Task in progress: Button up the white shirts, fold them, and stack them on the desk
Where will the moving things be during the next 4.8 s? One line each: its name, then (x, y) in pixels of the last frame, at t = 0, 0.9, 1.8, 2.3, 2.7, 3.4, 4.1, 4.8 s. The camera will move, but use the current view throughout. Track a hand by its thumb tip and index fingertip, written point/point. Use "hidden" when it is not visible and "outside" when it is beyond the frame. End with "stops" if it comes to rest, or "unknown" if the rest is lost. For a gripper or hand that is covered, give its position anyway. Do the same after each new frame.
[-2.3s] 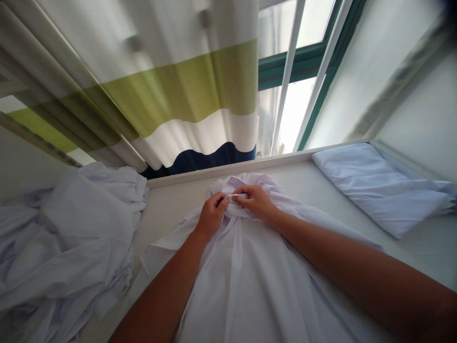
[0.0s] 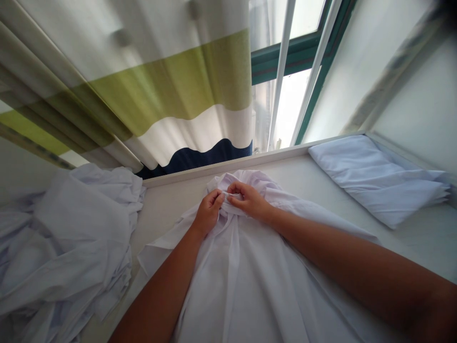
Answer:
left hand: (225, 194)/(226, 202) (227, 197)/(226, 205) (225, 198)/(225, 204) (225, 198)/(228, 204) (228, 200)/(227, 204) (231, 200)/(229, 202) (231, 200)/(229, 199) (224, 199)/(216, 211)
right hand: (229, 198)/(229, 196) (229, 202)/(229, 200) (232, 201)/(229, 201) (231, 199)/(232, 200) (230, 198)/(232, 199) (232, 197)/(234, 198) (231, 199)/(233, 197) (242, 182)/(243, 177)

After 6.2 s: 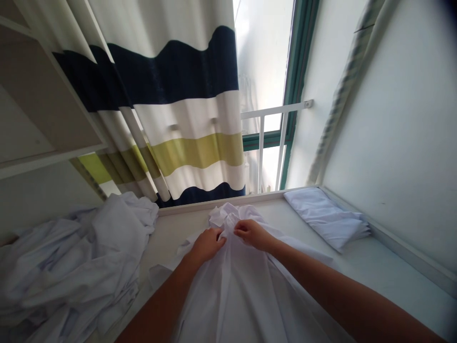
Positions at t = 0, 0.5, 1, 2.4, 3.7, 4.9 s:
left hand: (227, 239)/(226, 243) (227, 238)/(233, 235) (228, 242)/(231, 236) (232, 243)/(222, 243) (231, 244)/(230, 241) (234, 250)/(232, 243)
right hand: (233, 231)/(236, 235) (235, 237)/(235, 231) (234, 238)/(236, 241) (232, 239)/(231, 240) (232, 246)/(231, 243) (231, 246)/(234, 243)

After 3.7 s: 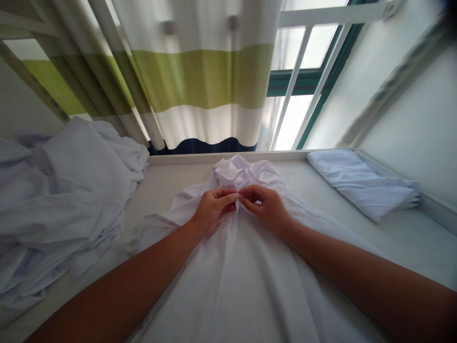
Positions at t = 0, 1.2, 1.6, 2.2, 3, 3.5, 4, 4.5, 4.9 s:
left hand: (239, 196)/(238, 194) (244, 203)/(240, 196) (244, 204)/(243, 198) (243, 205)/(237, 189) (240, 206)/(242, 187) (240, 206)/(243, 190) (239, 206)/(243, 191) (241, 203)/(239, 190) (241, 203)/(236, 190)

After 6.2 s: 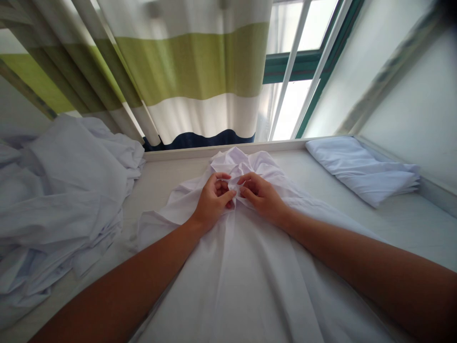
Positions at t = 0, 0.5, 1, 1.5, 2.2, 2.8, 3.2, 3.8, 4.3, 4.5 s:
white button-up shirt: (241, 243) (242, 248) (246, 257) (242, 266) (243, 255) (241, 244) (238, 248) stops
left hand: (238, 191)/(230, 180) (226, 181)/(222, 167) (210, 213)/(206, 215) (206, 213)/(199, 219) (244, 190)/(236, 193) (238, 194)/(235, 197) (241, 198)/(238, 204) (238, 197)/(238, 201) (236, 199)/(240, 202) (235, 193)/(239, 202)
right hand: (241, 189)/(239, 186) (242, 191)/(248, 198) (277, 219)/(274, 221) (278, 207)/(279, 212) (242, 189)/(243, 190) (241, 196)/(237, 191) (244, 198)/(236, 194) (247, 198)/(235, 195) (242, 200)/(233, 197) (242, 200)/(234, 198)

